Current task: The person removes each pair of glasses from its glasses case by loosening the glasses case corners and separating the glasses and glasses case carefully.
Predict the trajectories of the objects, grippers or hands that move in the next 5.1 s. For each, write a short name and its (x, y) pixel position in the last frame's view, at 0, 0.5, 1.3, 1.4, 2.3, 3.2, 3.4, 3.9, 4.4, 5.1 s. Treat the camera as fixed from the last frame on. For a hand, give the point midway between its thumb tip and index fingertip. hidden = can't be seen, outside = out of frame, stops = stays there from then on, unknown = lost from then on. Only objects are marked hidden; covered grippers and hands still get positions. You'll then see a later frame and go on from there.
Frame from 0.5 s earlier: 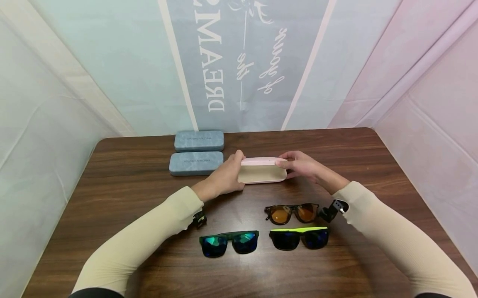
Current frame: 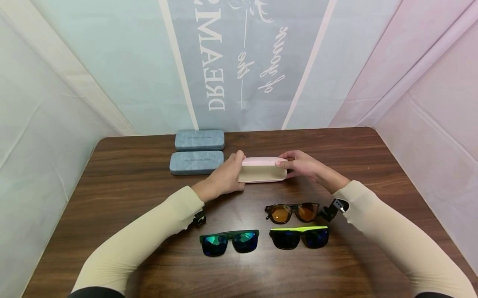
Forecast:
pink glasses case: (262, 170) (263, 170) (262, 170) (262, 172) (262, 172) (263, 172) (262, 173) (261, 173) (260, 176) (256, 179)
right hand: (281, 162) (281, 163) (282, 165) (282, 167) (282, 168) (280, 171) (280, 172) (280, 174) (280, 176) (278, 179)

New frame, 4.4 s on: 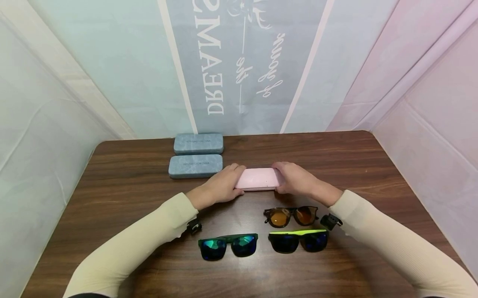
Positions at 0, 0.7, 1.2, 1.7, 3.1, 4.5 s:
pink glasses case: (258, 179) (255, 182) (249, 184) (238, 187) (199, 194) (193, 193)
left hand: (248, 180) (246, 185) (240, 187) (229, 189) (187, 196) (183, 196)
right hand: (278, 179) (276, 181) (270, 184) (259, 187) (220, 195) (215, 195)

